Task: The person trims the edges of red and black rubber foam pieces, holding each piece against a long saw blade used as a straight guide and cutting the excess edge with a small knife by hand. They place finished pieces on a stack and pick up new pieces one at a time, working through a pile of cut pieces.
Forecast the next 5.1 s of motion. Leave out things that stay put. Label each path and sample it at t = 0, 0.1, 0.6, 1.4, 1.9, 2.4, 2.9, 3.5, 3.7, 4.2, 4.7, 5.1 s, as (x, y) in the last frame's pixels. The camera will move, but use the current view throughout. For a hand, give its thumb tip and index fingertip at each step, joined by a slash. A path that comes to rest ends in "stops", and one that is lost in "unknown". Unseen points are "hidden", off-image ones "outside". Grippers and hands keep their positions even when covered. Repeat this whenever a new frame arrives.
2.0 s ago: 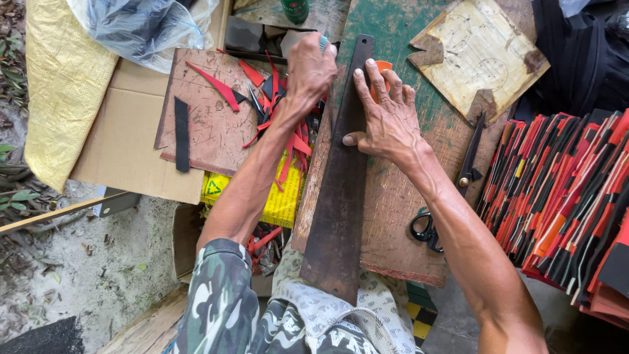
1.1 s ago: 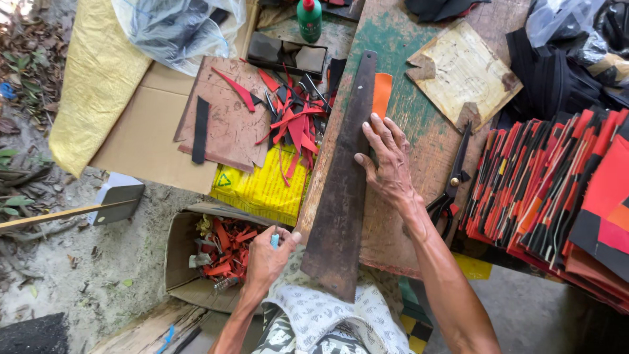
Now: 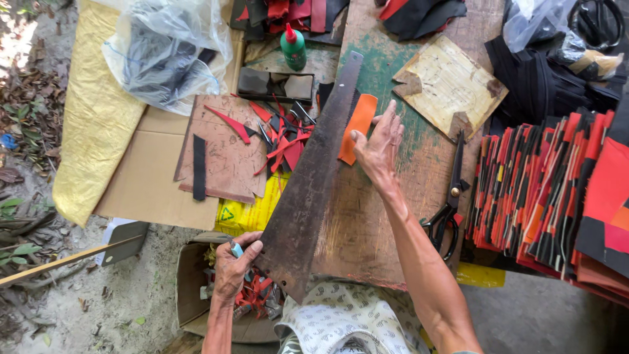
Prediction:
long rusty saw blade: (316, 179) (307, 176) (330, 178) (344, 195) (333, 192) (331, 190) (324, 184) (322, 176) (329, 175) (303, 179) (346, 190) (353, 194)
small blue-handled knife: (236, 249) (234, 250) (252, 234) (254, 266) (242, 263) (240, 260) (236, 251) (243, 239) (262, 230) (238, 255) (299, 264) (307, 271)
orange and black foam piece: (354, 128) (351, 127) (417, 74) (333, 15) (333, 15) (333, 15) (333, 15) (333, 15) (333, 15) hidden hidden hidden
black foam piece with red edge strip: (432, 14) (432, 14) (432, 14) (432, 14) (432, 14) (442, 1) (452, 97) (437, 93) (411, 113) (360, 121) (360, 121) (341, 123)
left hand: (260, 246)/(262, 235) (256, 245)/(258, 233) (273, 233)/(274, 225) (278, 262)/(279, 258) (266, 259)/(267, 256) (264, 257)/(264, 254) (261, 247)/(261, 244) (270, 236)/(263, 236) (281, 233)/(274, 230) (259, 250)/(262, 246) (318, 254)/(322, 260) (324, 259)/(328, 267)
right hand: (352, 133)/(396, 99) (354, 133)/(386, 101) (439, 60)/(470, 41) outside (435, 35)/(469, 4) (455, 10)/outside (474, 98)/(486, 82) (450, 90)/(463, 73) (426, 102)/(436, 83) (383, 125)/(386, 105) (374, 132)/(376, 112) (365, 132)/(368, 110)

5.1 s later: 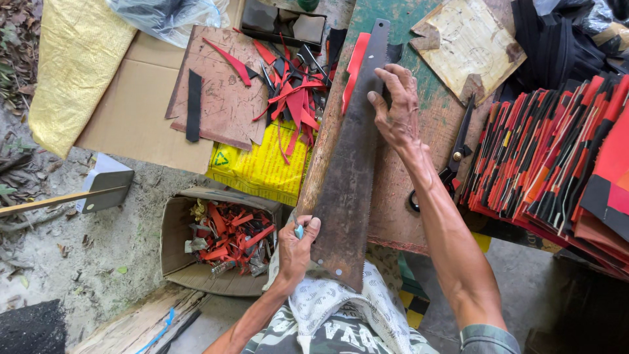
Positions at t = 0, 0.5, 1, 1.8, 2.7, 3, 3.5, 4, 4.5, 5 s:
long rusty saw blade: (352, 159) (347, 162) (347, 163) (317, 161) (340, 161) (341, 160) (347, 161) stops
small blue-handled knife: (299, 231) (293, 235) (285, 237) (266, 232) (278, 233) (281, 234) (286, 236) stops
black foam piece with red edge strip: (358, 67) (354, 68) (355, 63) (372, 69) (358, 68) (357, 65) (353, 63) stops
left hand: (317, 221)/(319, 229) (313, 224)/(312, 239) (305, 227)/(307, 240) (283, 223)/(287, 234) (297, 220)/(299, 234) (301, 221)/(298, 237) (307, 224)/(303, 243) (310, 224)/(300, 245) (309, 224)/(298, 248) (310, 224)/(294, 248)
right hand: (372, 95)/(378, 71) (357, 112)/(365, 82) (376, 96)/(384, 71) (342, 115)/(364, 74) (375, 88)/(378, 62) (353, 102)/(364, 69) (359, 103)/(369, 71) (361, 100)/(370, 68) (361, 100)/(369, 68) (356, 130)/(368, 65)

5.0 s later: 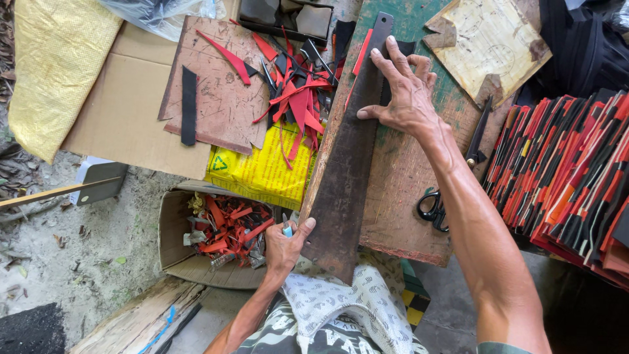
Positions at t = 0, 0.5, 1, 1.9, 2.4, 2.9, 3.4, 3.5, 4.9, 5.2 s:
small blue-handled knife: (287, 231) (288, 229) (242, 184) (254, 37) (233, 25) (231, 27) (285, 252) stops
black foam piece with red edge strip: (362, 56) (363, 55) (361, 56) (361, 62) (363, 63) (365, 65) (369, 60) (370, 57) (376, 69) (376, 71)
left hand: (311, 221)/(295, 245) (311, 219)/(296, 243) (256, 179)/(256, 170) (248, 37)/(248, 48) (239, 26)/(239, 42) (233, 39)/(237, 55) (309, 248)/(301, 251) (311, 250)/(300, 251) (309, 247)/(305, 262) (309, 248)/(305, 264)
right hand: (359, 123)/(375, 54) (359, 123)/(375, 51) (359, 123)/(376, 50) (357, 130)/(374, 56) (359, 133)/(376, 58) (359, 135)/(377, 63) (364, 128)/(382, 56) (365, 126)/(383, 54) (371, 131)/(394, 60) (370, 132)/(393, 62)

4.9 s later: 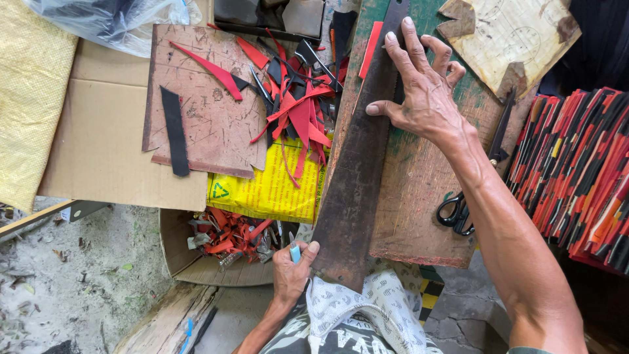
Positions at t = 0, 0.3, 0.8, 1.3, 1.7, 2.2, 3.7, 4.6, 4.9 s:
long rusty saw blade: (361, 148) (360, 149) (360, 149) (360, 150) (358, 150) (352, 150) (338, 154) stops
small blue-handled knife: (295, 253) (295, 254) (295, 256) (295, 256) (294, 254) (269, 242) (352, 51) (330, 121) (349, 52)
black foam piece with red edge strip: (371, 50) (371, 52) (371, 54) (370, 54) (369, 54) (363, 55) (351, 41) (345, 55) (350, 39)
left hand: (315, 245)/(313, 260) (315, 247)/(313, 262) (316, 247)/(313, 264) (316, 248)/(313, 264) (315, 247)/(311, 264) (282, 237)/(286, 243) (351, 53)/(351, 63) (327, 123)/(331, 117) (347, 57)/(351, 60)
right hand: (369, 120)/(390, 38) (369, 121)/(389, 41) (369, 122)/(390, 40) (369, 122)/(389, 40) (366, 124)/(388, 39) (360, 122)/(382, 37) (347, 120)/(364, 43) stops

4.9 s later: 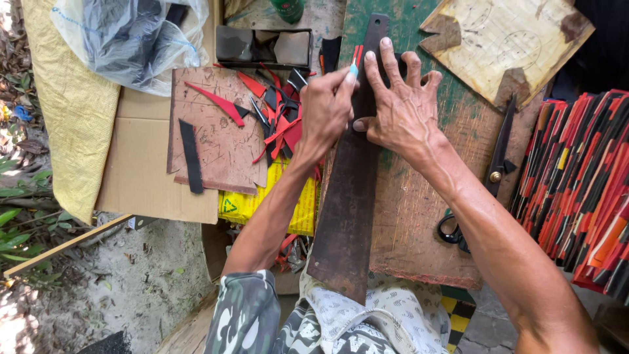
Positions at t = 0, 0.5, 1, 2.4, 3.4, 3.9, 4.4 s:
long rusty saw blade: (353, 165) (353, 166) (351, 164) (352, 159) (355, 148) (343, 142) (312, 124)
small blue-handled knife: (354, 71) (354, 69) (340, 128) (334, 124) (284, 237) (269, 231) (253, 220)
black foam piece with red edge strip: (359, 57) (356, 57) (353, 72) (354, 64) (391, 67) (389, 70) (376, 72)
left hand: (351, 75)/(357, 77) (353, 70)/(355, 85) (338, 131)/(343, 123) (335, 126)/(338, 137) (306, 236)/(299, 240) (291, 236)/(293, 230) (275, 222)/(277, 214)
right hand: (360, 131)/(370, 56) (360, 133)/(369, 58) (359, 130)/(370, 55) (359, 123)/(371, 46) (399, 91)/(414, 61) (402, 90)/(410, 64) (363, 101)/(399, 63)

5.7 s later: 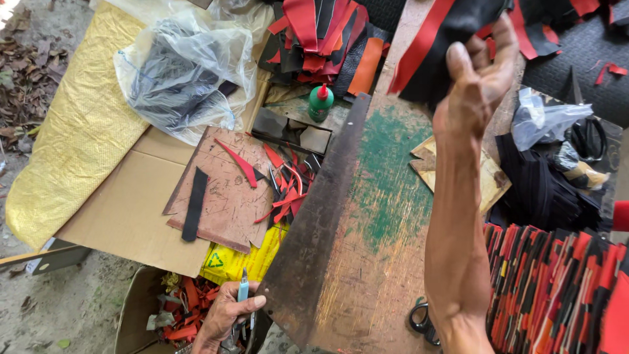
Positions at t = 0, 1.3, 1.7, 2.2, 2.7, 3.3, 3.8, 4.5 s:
long rusty saw blade: (319, 211) (316, 220) (312, 209) (305, 204) stops
small blue-handled knife: (243, 289) (235, 280) (232, 270) (223, 266) stops
black foam piece with red edge strip: (447, 41) (374, 66) stops
black foam piece with pink-red wedge: hidden (468, 117) (436, 163) (436, 163) (436, 163) (463, 167) (442, 172) (444, 175)
left hand: (262, 298)/(265, 295) (254, 286)/(253, 290) (252, 276)/(250, 278) (244, 271)/(243, 273) (240, 270)/(239, 271) (246, 273)/(243, 274) stops
right hand: (447, 57)/(494, 22) (462, 145)/(481, 136) (429, 193)/(451, 183) (409, 194)/(436, 185) (429, 175)/(445, 169) (447, 187)/(468, 178) (434, 207)/(445, 197) (430, 205)/(432, 194)

